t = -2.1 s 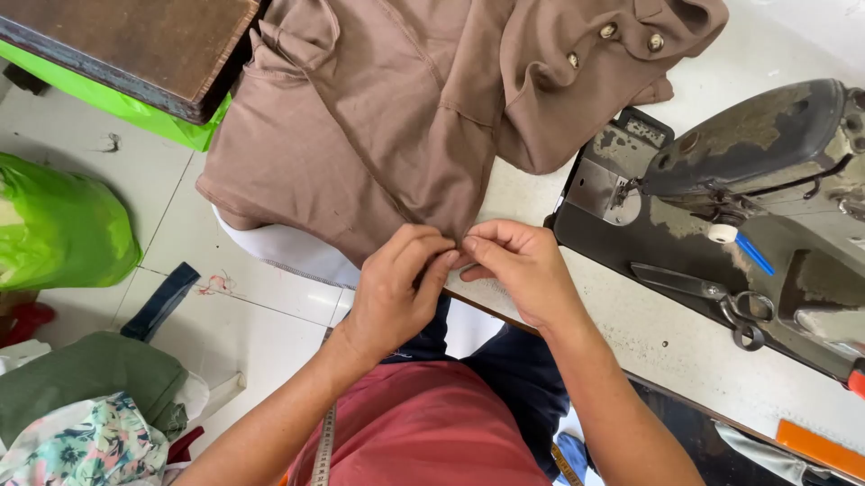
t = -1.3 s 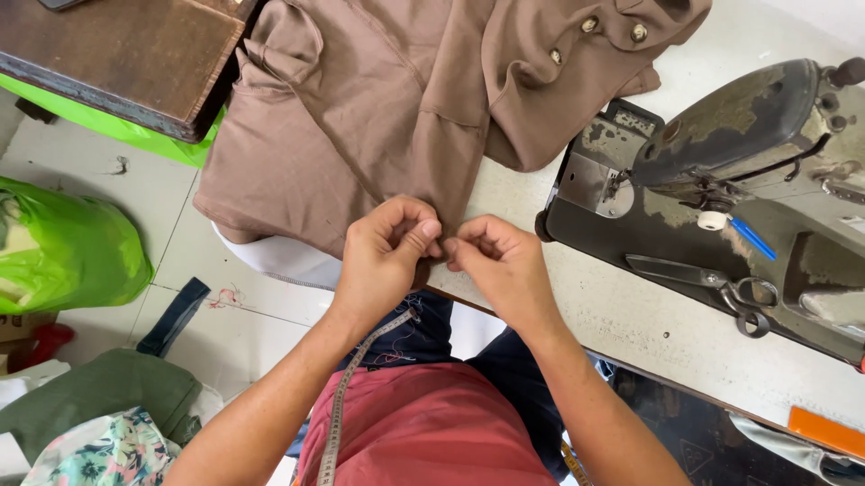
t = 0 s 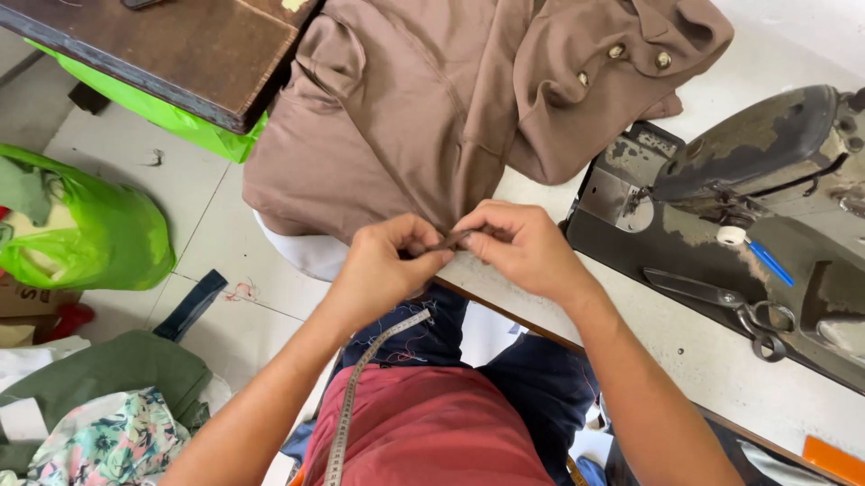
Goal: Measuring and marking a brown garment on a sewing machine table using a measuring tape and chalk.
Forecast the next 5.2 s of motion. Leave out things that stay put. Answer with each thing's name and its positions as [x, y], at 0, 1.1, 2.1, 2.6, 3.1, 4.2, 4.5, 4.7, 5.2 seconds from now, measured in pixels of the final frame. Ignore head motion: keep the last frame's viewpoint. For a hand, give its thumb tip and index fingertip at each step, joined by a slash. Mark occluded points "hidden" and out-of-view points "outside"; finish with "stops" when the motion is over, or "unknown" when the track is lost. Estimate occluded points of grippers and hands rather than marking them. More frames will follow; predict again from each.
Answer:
brown garment: [466, 115] [458, 113] [463, 126] [448, 132] [467, 142] stops
left hand: [442, 259]/[436, 249] [404, 202]/[406, 207] [293, 121]/[283, 102] [396, 208]/[401, 209] [427, 190]/[430, 177] [297, 153]/[305, 135] [298, 154]/[300, 129] [287, 141]/[288, 118] [274, 145]/[283, 121]
right hand: [467, 238]/[454, 230] [461, 204]/[447, 210] [496, 265]/[501, 241] [465, 234]/[457, 218] [463, 217]/[464, 197] [518, 191]/[501, 171] [458, 230]/[454, 196] [436, 241]/[439, 188] [458, 196]/[456, 211]

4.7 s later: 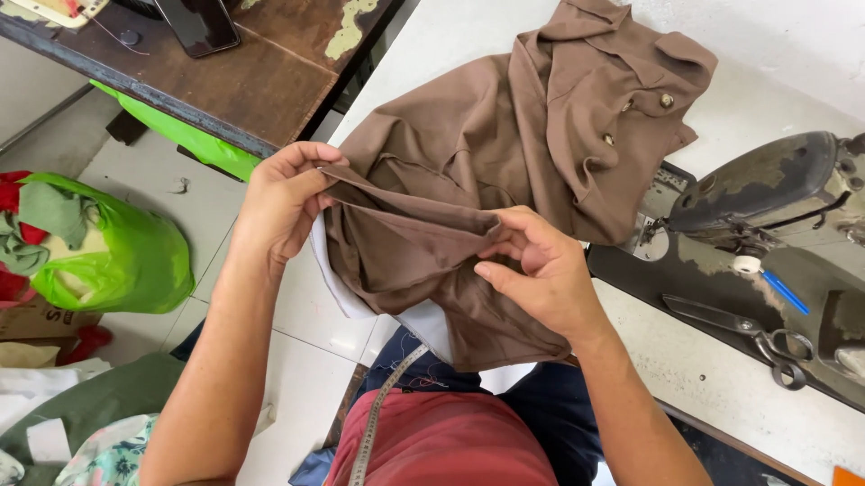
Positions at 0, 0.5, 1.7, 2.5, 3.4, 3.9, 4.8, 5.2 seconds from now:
brown garment: [503, 182] [503, 182] [527, 178] [519, 133] [511, 173] [519, 207] [510, 215] [510, 208]
left hand: [335, 175]/[337, 155] [324, 179]/[334, 158] [408, 112]/[421, 112] unknown
right hand: [474, 267]/[478, 219] [493, 227]/[490, 241] [549, 231]/[545, 223] [571, 191]/[565, 179] [601, 190]/[599, 184] [627, 168]/[622, 152] [516, 76]/[514, 91] [555, 118]/[557, 107]

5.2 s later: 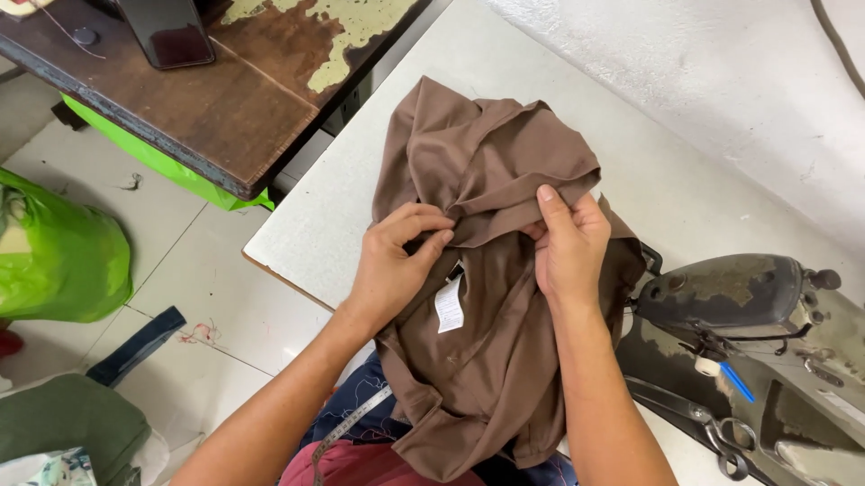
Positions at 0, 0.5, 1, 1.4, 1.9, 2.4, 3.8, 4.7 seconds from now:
brown garment: [493, 277] [491, 279] [510, 350] [539, 256] [615, 192] [565, 251] [570, 253] [580, 254]
left hand: [451, 231]/[454, 227] [438, 241]/[449, 241] [582, 232]/[642, 173] [739, 60]/[740, 75] [539, 220]/[540, 220] [460, 320]/[468, 309] [586, 383]/[595, 377] [594, 404]/[591, 406]
right hand: [547, 190]/[549, 178] [606, 213]/[599, 211] [617, 235]/[636, 195] [649, 76]/[631, 74] [667, 236]/[689, 245] [601, 366]/[599, 341] [623, 389]/[624, 378] [622, 415]/[622, 420]

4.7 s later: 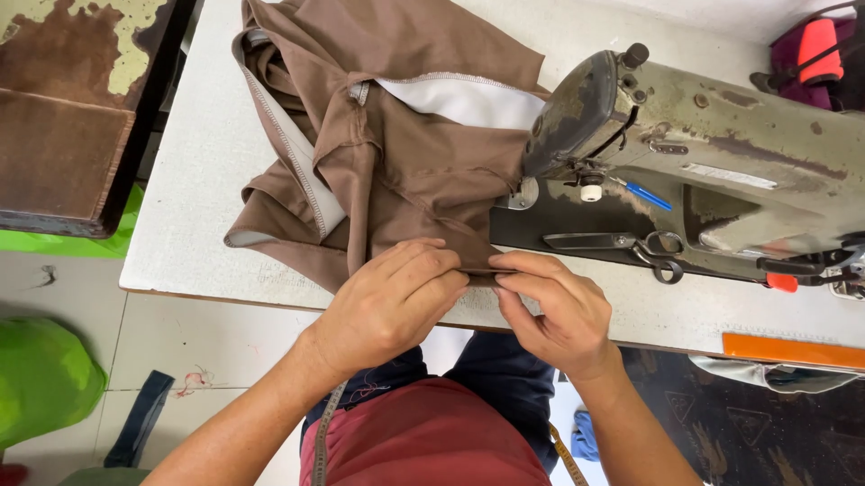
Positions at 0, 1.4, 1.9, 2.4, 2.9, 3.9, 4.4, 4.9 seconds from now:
brown garment: [392, 142] [386, 145] [391, 217] [396, 169] [393, 136] [398, 136] [396, 138] [385, 140]
yellow and white measuring tape: [323, 432] [323, 432] outside [314, 456] [320, 383] [366, 373] [370, 372] [330, 337]
left hand: [461, 278]/[462, 281] [305, 219]/[304, 203] [355, 373]/[328, 386] [348, 340]/[389, 335] [429, 254]/[437, 237] [437, 231]/[433, 243] [436, 236]/[430, 242] [329, 258]/[324, 265]
right hand: [499, 275]/[500, 280] [460, 233]/[458, 233] [455, 240]/[454, 244] [453, 246]/[456, 254] [452, 243]/[454, 248] [454, 243]/[454, 245] [451, 241]/[452, 246] [461, 232]/[463, 240]

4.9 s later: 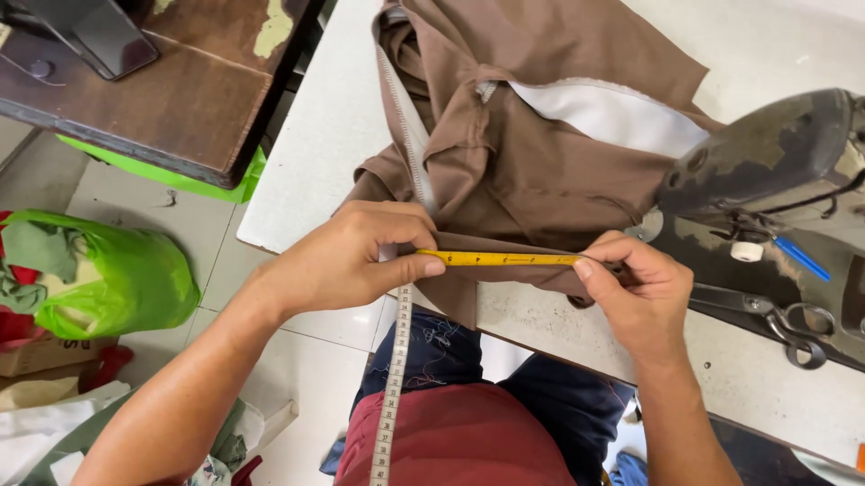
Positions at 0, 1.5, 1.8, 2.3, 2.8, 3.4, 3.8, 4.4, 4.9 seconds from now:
brown garment: [520, 149] [491, 170] [505, 184] [527, 221] [485, 152] [399, 173] [409, 194] [463, 222] [436, 245]
yellow and white measuring tape: [403, 324] [345, 429] stops
left hand: [439, 264]/[431, 269] [324, 313]/[329, 286] [521, 407]/[547, 342] [510, 274]/[512, 285] [549, 89]/[550, 93] [400, 235]/[425, 243] [419, 27]/[395, 1] outside [229, 90]/[203, 63]
right hand: [576, 260]/[575, 269] [585, 327]/[588, 321] [551, 358]/[546, 353] [586, 262]/[603, 218] [544, 283]/[517, 239] [465, 378]/[443, 342] [542, 361]/[551, 380] outside [681, 435]/[671, 436]

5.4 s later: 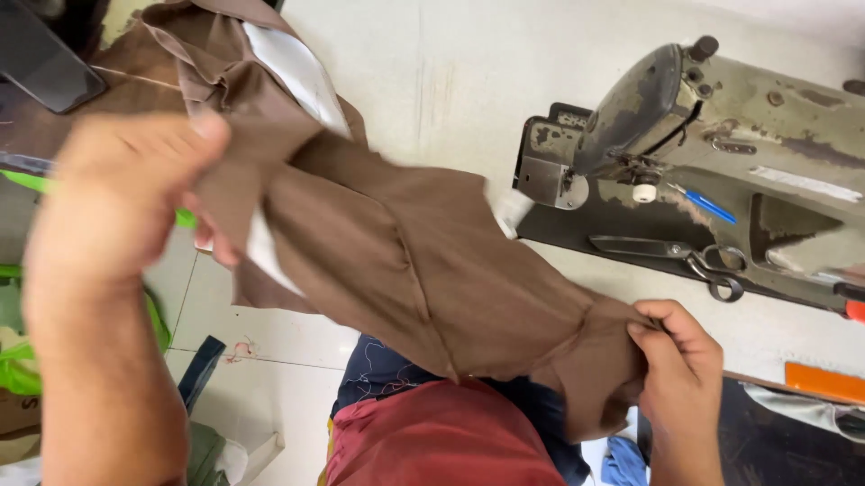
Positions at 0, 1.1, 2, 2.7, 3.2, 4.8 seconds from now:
brown garment: [378, 236] [386, 196] [372, 176] [354, 177] [357, 173] [355, 186]
left hand: [222, 126]/[237, 206] [338, 33]/[357, 30] [363, 186]/[357, 110] [405, 143]/[395, 114] [422, 109]/[409, 107] [357, 125]/[332, 81]
right hand: [635, 324]/[626, 314] [616, 246]/[625, 220] [532, 312]/[524, 307] [517, 274]/[504, 261] [476, 242]/[467, 229] [438, 163]/[464, 100]

